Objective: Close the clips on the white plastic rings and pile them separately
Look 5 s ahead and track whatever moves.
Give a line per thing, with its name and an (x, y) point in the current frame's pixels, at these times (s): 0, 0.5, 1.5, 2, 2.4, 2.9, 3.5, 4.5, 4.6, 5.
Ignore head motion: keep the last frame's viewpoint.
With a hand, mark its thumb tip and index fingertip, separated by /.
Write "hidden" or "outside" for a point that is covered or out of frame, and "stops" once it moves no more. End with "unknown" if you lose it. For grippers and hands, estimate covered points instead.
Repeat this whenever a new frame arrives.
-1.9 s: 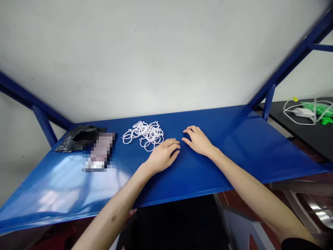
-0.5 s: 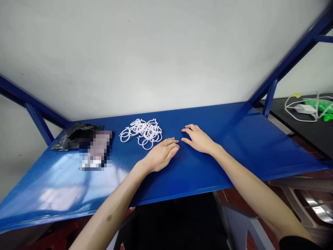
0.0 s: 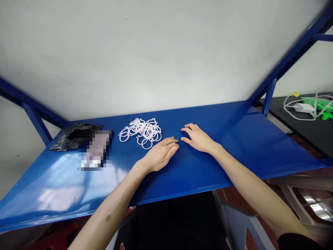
white plastic clip ring: hidden hidden hidden (171, 136) (170, 136) (171, 137) (174, 142) (178, 140) (183, 135) (193, 132)
left hand: (176, 147)/(180, 148) (176, 147)/(177, 143) (155, 132)/(157, 128) (172, 144)/(179, 140) (173, 144)/(176, 146) (170, 139)/(170, 133) (171, 140)/(172, 140) (166, 136)/(165, 134) (158, 130)/(155, 128) (155, 133)/(156, 129)
right hand: (182, 138)/(180, 130) (182, 138)/(180, 130) (182, 139)/(180, 131) (177, 134)/(172, 130) (173, 138)/(173, 142) (176, 137)/(174, 138) (174, 140)/(174, 141) (176, 135)/(176, 136) (183, 131)/(183, 133) (188, 127)/(190, 123)

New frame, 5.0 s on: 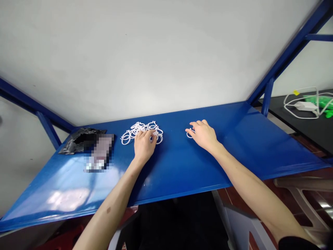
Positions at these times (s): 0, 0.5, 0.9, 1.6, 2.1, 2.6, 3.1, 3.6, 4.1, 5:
white plastic clip ring: hidden (169, 144) (171, 142) (172, 147) (182, 136) (188, 133) stops
white plastic clip ring: hidden hidden hidden hidden hidden hidden (173, 138) (171, 141) (172, 145) (186, 136)
left hand: (155, 135)/(156, 131) (169, 141)/(170, 138) (169, 140)/(169, 137) (167, 144)/(170, 146) (160, 136)/(160, 131) (158, 135)/(159, 135) (171, 144)/(173, 144) (170, 141)/(171, 139) (169, 143)/(172, 144) (155, 134)/(156, 132)
right hand: (186, 129)/(189, 125) (172, 142)/(172, 143) (174, 141)/(174, 141) (173, 144)/(173, 147) (182, 132)/(182, 133) (183, 131)/(182, 130) (175, 137)/(174, 139) (174, 140)/(170, 143) (173, 144)/(176, 152) (186, 130)/(186, 128)

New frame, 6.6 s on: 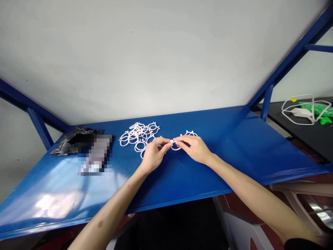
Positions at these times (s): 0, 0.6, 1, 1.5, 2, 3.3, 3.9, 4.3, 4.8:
white plastic clip ring: (176, 146) (175, 149) (182, 140) (190, 136) hidden hidden hidden hidden hidden
white plastic clip ring: hidden hidden hidden hidden (172, 143) (175, 150) (183, 138) hidden hidden
white plastic clip ring: hidden hidden hidden hidden hidden (153, 140) (155, 140) (167, 137) (173, 142)
left hand: (172, 143)/(173, 144) (172, 146)/(172, 150) (166, 142)/(165, 138) (162, 142)/(161, 142) (175, 147)/(174, 148) (170, 147)/(175, 150) (162, 141)/(160, 138) (170, 142)/(169, 143) (170, 143)/(170, 138)
right hand: (177, 142)/(172, 142) (175, 146)/(171, 145) (182, 135)/(179, 135) (185, 133)/(184, 130) (175, 143)/(175, 145) (176, 148)/(176, 151) (184, 134)/(182, 135) (180, 136)/(178, 136) (178, 141)/(177, 143)

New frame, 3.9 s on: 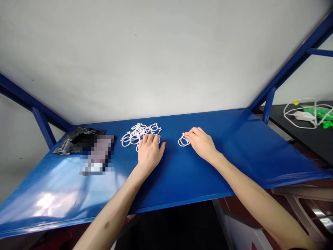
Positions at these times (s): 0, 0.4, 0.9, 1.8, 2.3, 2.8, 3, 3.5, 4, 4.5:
white plastic clip ring: (156, 141) (169, 139) (175, 144) (177, 152) (189, 137) hidden hidden hidden hidden hidden
white plastic clip ring: hidden hidden hidden hidden hidden hidden hidden (175, 140) (179, 146) (178, 149)
left hand: (164, 142)/(162, 139) (171, 144)/(170, 145) (172, 144)/(171, 139) (176, 149)/(176, 153) (160, 138)/(158, 130) (154, 137)/(153, 134) (154, 137)/(154, 137) (177, 136)/(173, 137) (178, 141)/(177, 142) (175, 145)/(177, 146)
right hand: (185, 135)/(184, 136) (182, 138)/(180, 138) (179, 143)/(179, 144) (180, 148)/(179, 151) (189, 134)/(188, 134) (187, 135)/(186, 131) (184, 137)/(183, 135) (178, 143)/(177, 142) (181, 142)/(178, 143) (179, 147)/(175, 148)

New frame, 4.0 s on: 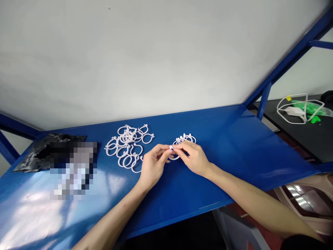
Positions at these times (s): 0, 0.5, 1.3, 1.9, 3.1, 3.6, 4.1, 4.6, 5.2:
white plastic clip ring: (174, 153) (173, 156) (185, 138) hidden hidden hidden hidden hidden hidden
white plastic clip ring: (147, 138) (147, 138) (147, 138) (160, 145) (179, 136) hidden hidden hidden hidden
white plastic clip ring: hidden hidden hidden hidden hidden (155, 141) (171, 150) (173, 154) (173, 156)
left hand: (172, 149)/(171, 149) (169, 152)/(171, 153) (157, 144)/(152, 138) (161, 145)/(165, 141) (151, 142)/(147, 137) (155, 145)/(158, 138) (170, 147)/(168, 149) (171, 147)/(171, 150) (172, 148)/(172, 149)
right hand: (175, 148)/(172, 150) (174, 155)/(169, 156) (186, 134)/(183, 133) (181, 141)/(177, 137) (186, 133)/(184, 134) (191, 128)/(190, 128) (175, 147)/(172, 148) stops

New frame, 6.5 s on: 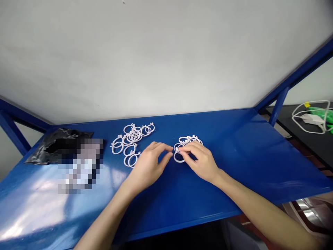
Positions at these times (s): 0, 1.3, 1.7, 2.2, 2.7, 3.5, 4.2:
white plastic clip ring: (179, 156) (183, 134) stops
white plastic clip ring: hidden (176, 156) (176, 157) (176, 159) (195, 141) hidden hidden
white plastic clip ring: (134, 160) (134, 160) (134, 160) (134, 160) (135, 161) (176, 157) (176, 162)
left hand: (168, 153)/(172, 152) (173, 153)/(175, 146) (176, 153)/(177, 153) (176, 156)/(178, 155) (137, 152)/(141, 152) (175, 153)/(174, 152) (174, 156)/(178, 158)
right hand: (183, 150)/(179, 151) (180, 155)/(177, 152) (180, 155)/(175, 156) (180, 156)/(175, 158) (194, 134)/(191, 131) (180, 154)/(177, 153) (178, 161)/(172, 163)

